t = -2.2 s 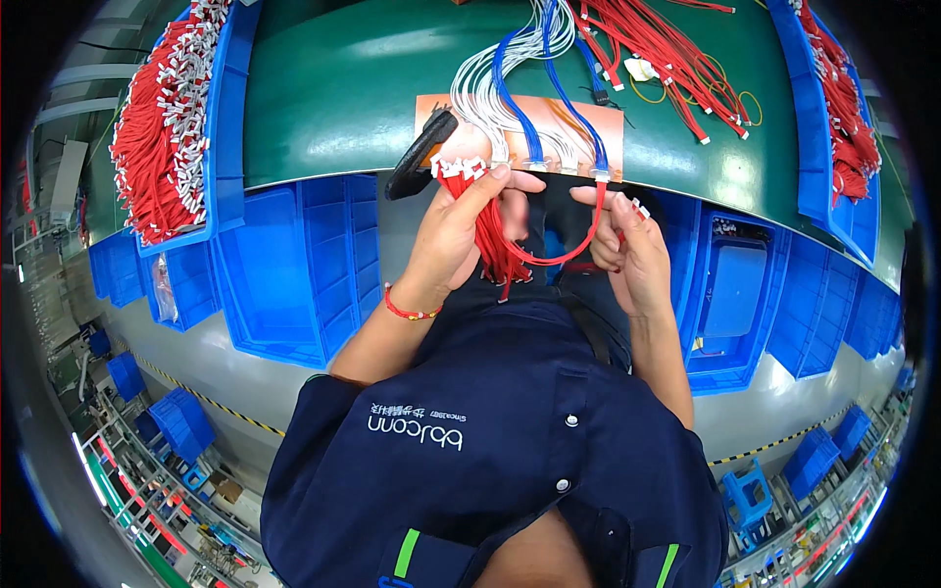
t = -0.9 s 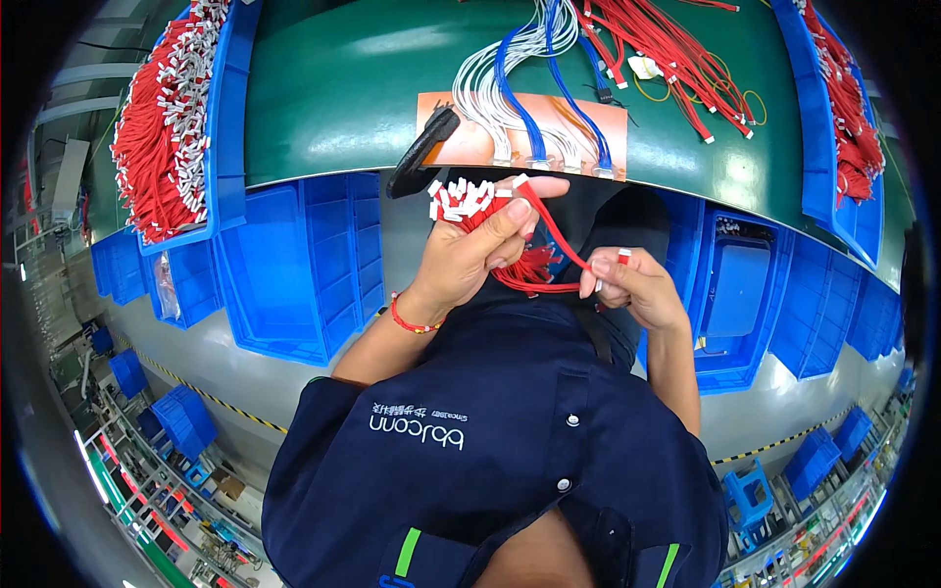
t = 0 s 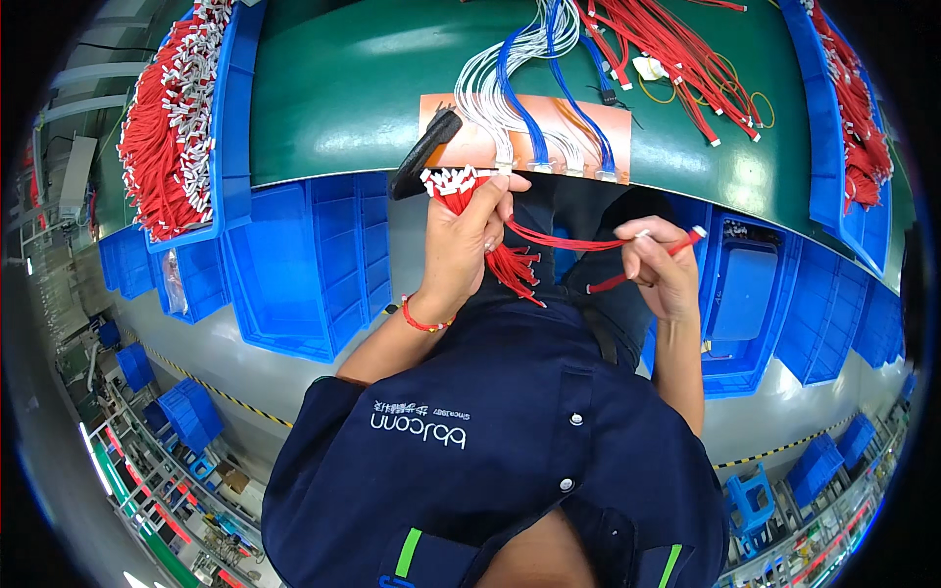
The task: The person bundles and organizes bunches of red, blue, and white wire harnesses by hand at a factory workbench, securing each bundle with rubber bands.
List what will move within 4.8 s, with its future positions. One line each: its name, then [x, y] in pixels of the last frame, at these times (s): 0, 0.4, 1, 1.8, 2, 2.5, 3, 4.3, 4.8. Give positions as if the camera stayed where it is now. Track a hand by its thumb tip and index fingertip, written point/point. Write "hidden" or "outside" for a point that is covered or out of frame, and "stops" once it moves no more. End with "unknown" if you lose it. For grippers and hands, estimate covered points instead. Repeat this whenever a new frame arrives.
small bunch of red wires: [478, 225] [475, 219] [479, 225] [486, 229] [491, 226] [536, 241] [474, 225] [473, 222] [491, 217]
red wire with white connectors: [568, 244] [561, 249] [552, 257] [551, 263] [551, 260] hidden hidden hidden hidden
red wire with white connectors: [647, 265] [636, 237] [632, 232] [627, 245] [611, 236] [582, 233] [574, 234] [550, 265] [557, 261]
left hand: [498, 178]/[522, 185] [493, 174]/[520, 176] [492, 180]/[523, 180] [496, 172]/[531, 186] [508, 166]/[545, 189] [580, 243]/[593, 236] [496, 179]/[514, 194] [493, 175]/[523, 179] [502, 163]/[534, 179]
right hand: [641, 240]/[618, 230] [614, 202]/[596, 209] [612, 192]/[594, 196] [628, 194]/[594, 190] [616, 188]/[579, 190] [553, 259]/[546, 196] [662, 236]/[643, 218] [614, 184]/[593, 184] [611, 189]/[583, 193]

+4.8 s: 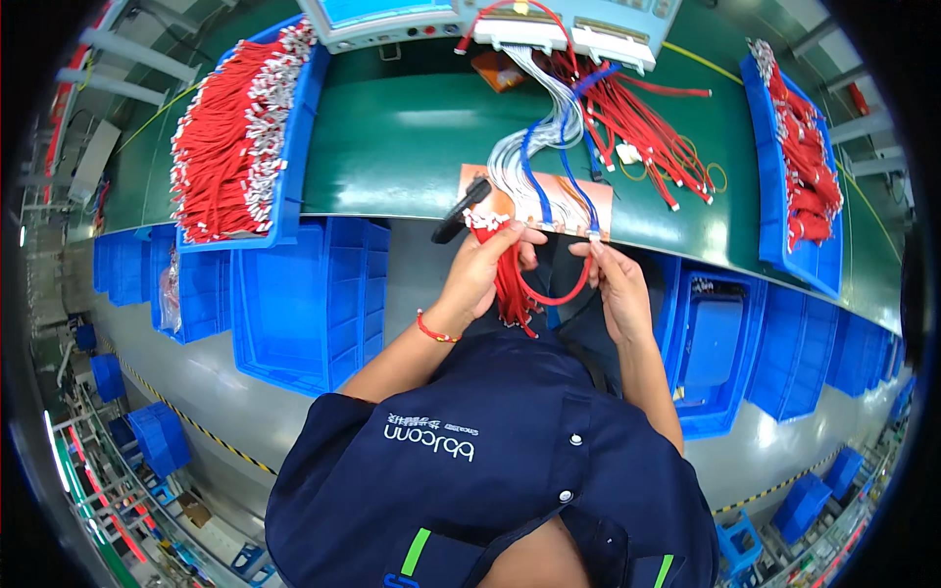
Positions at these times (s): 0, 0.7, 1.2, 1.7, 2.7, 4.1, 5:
small bunch of red wires: [504, 265] [241, 253] [241, 96] hidden hidden hidden hidden
large bundle of red wires: hidden hidden hidden hidden [761, 87] [740, 242] [698, 200]
loose pile of red wires: [640, 129] [640, 129] [620, 119] [607, 101] [637, 110] stops
yellow rubber band: hidden hidden hidden hidden hidden [735, 244] [697, 198]
left hand: [516, 223]/[538, 237] [169, 234]/[217, 253] [246, 77]/[222, 57] [617, 201]/[635, 170] [608, 213]/[625, 187] [735, 283]/[738, 254] [709, 240]/[705, 209]
right hand: [596, 245]/[574, 249] [644, 209]/[645, 186] [616, 129]/[636, 99] [607, 104]/[619, 99] [777, 101]/[776, 88] [748, 268]/[758, 263] [753, 272]/[758, 270]

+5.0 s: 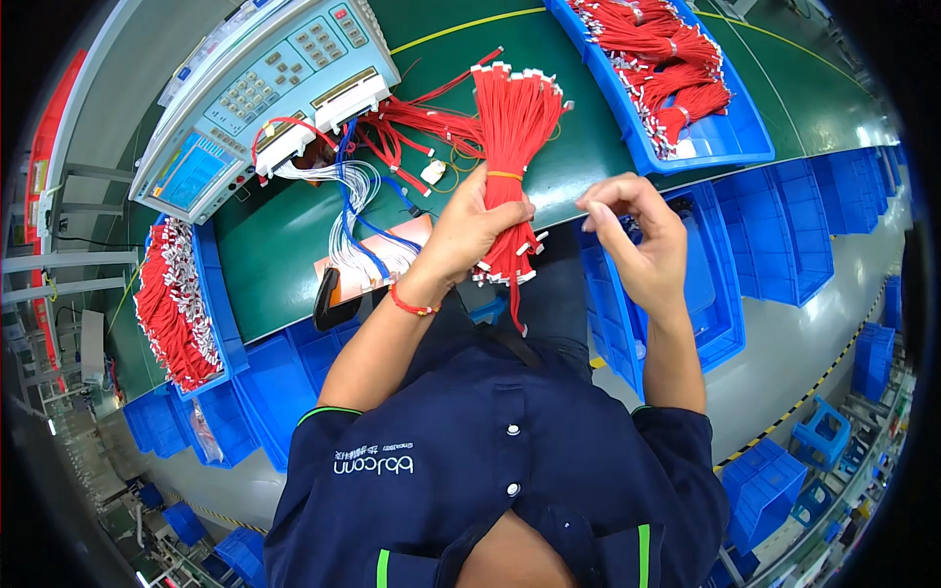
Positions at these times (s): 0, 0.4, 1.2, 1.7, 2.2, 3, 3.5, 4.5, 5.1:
large bundle of red wires: [506, 176] [526, 181] [515, 180] [525, 186] [519, 177] [513, 209] [499, 174] [536, 233] [520, 163]
yellow rubber band: [504, 175] [520, 187] [509, 184] [519, 193] [526, 187] [517, 222] [517, 181] [511, 248] [636, 175]
left hand: [535, 208]/[527, 176] [548, 219]/[544, 176] [537, 212]/[533, 171] [540, 222]/[541, 183] [532, 218]/[533, 176] [499, 266]/[507, 233] [524, 225]/[528, 195] [494, 254]/[502, 224] [498, 231]/[505, 201]
right hand: [588, 217]/[593, 211] [547, 200]/[551, 187] [536, 201]/[543, 188] [540, 207]/[548, 202] [584, 205]/[583, 200] [585, 250]/[571, 242] [675, 219]/[630, 161] [686, 143]/[682, 152] [731, 206]/[706, 202]

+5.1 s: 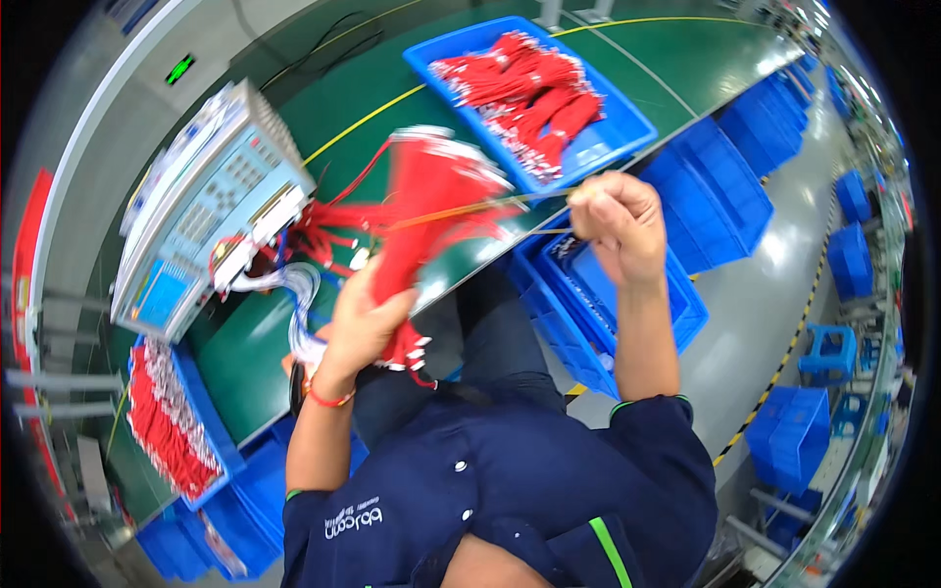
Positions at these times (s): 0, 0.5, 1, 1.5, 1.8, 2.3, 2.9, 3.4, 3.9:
large bundle of red wires: [413, 235] [289, 340] [238, 419] [260, 476] [280, 490] [306, 496] [345, 453] [395, 401] [387, 408]
yellow rubber band: [493, 210] [471, 282] [439, 214] [436, 198] stops
left hand: [411, 295]/[411, 270] [353, 352]/[348, 334] [309, 422]/[297, 406] [310, 446]/[309, 439] [329, 456]/[324, 445] [364, 468]/[359, 460] [419, 433]/[414, 422] [418, 434]/[421, 426] [406, 417]/[366, 392]
right hand: [582, 198]/[562, 206] [463, 247]/[463, 259] [438, 207]/[441, 212] [356, 354]/[346, 347] [317, 455]/[304, 440] [302, 383]/[302, 379] [366, 460]/[348, 402] [426, 402]/[403, 388] [415, 414]/[419, 376]

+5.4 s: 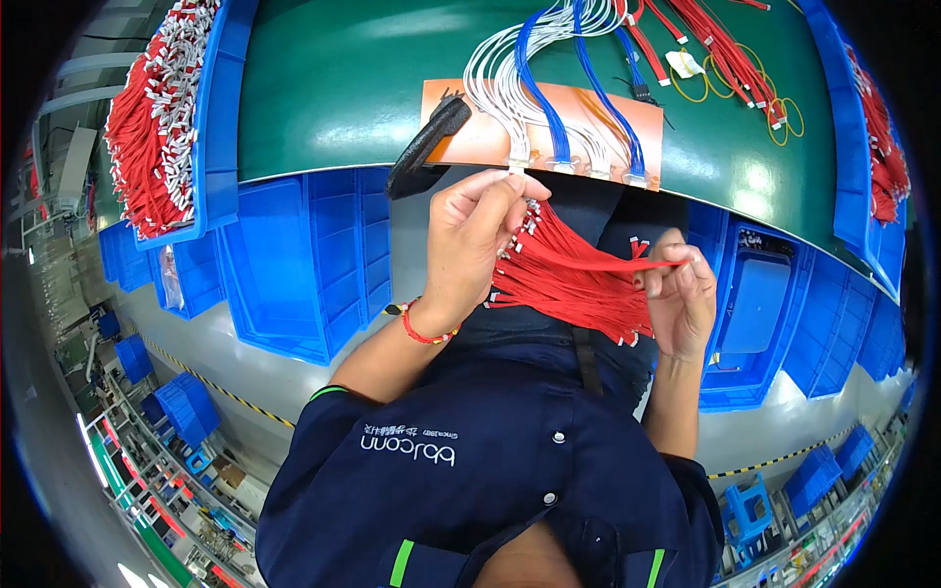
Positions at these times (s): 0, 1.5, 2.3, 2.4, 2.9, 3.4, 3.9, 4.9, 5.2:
red wire with white connectors: [591, 262] [562, 278] [594, 278] [573, 394] [509, 241] [473, 189] [474, 184] [474, 208] [485, 203]
red wire with white connectors: hidden hidden [578, 216] [597, 240] [573, 280] [568, 254] [588, 257] [567, 279] [568, 280]
left hand: [515, 183]/[544, 193] [505, 170]/[540, 180] [536, 210]/[553, 256] [561, 290]/[554, 334] [543, 244]/[564, 253] [509, 180]/[534, 199] [510, 178]/[536, 196] [498, 174]/[547, 179] [514, 163]/[558, 186]
right hand: [679, 262]/[660, 246] [647, 189]/[610, 184] [589, 224]/[586, 227] [604, 224]/[594, 236] [600, 270]/[577, 269] [609, 284]/[605, 271] [681, 261]/[672, 248] [646, 191]/[611, 185] [582, 230]/[582, 225]

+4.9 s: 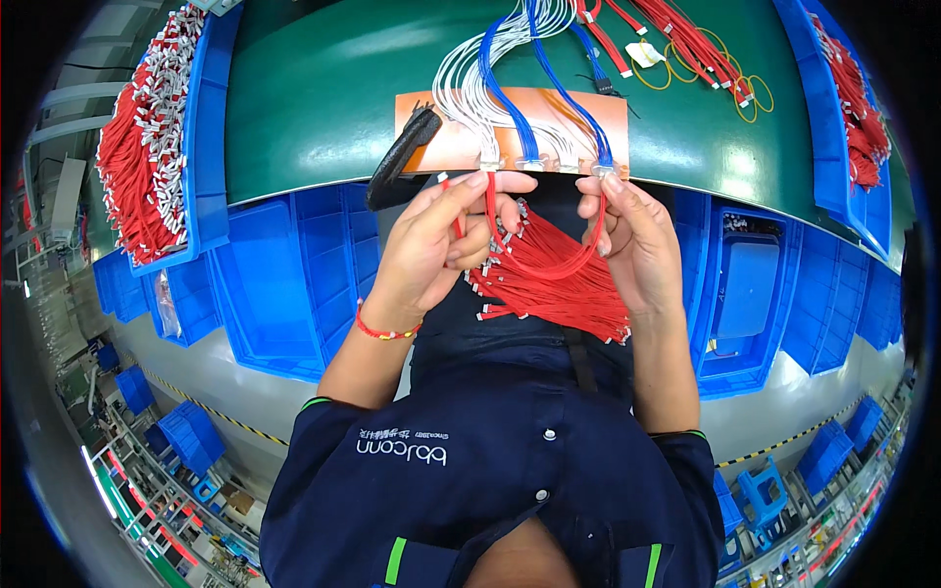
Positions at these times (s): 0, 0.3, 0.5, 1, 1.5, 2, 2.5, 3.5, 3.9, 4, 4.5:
red wire with white connectors: [453, 213] [463, 207] [472, 214] [509, 327] [458, 191] [453, 193] [446, 228] [461, 192] [450, 238] [447, 241] [467, 226]
red wire with white connectors: [548, 275] [550, 275] [553, 275] [545, 364] hidden hidden hidden hidden hidden hidden hidden
red wire with white connectors: hidden hidden hidden [584, 253] [566, 256] [530, 285] [547, 277] [551, 279] [478, 334] [477, 334] [501, 329]
left hand: [473, 179]/[522, 180] [487, 167]/[532, 186] [491, 166]/[528, 195] [530, 247]/[557, 258] [488, 181]/[517, 201] [483, 176]/[518, 184] [463, 190]/[510, 183] [484, 164]/[528, 197] [468, 219]/[485, 249] [481, 233]/[501, 233] [503, 213]/[533, 218]
right hand: [619, 182]/[585, 180] [563, 227]/[562, 223] [550, 228]/[557, 228] [560, 243]/[581, 237] [656, 266]/[643, 261] [608, 216]/[587, 212] [610, 187]/[589, 189] [614, 181]/[576, 189] [571, 233]/[565, 238] [554, 242]/[558, 241] [554, 273]/[566, 245]

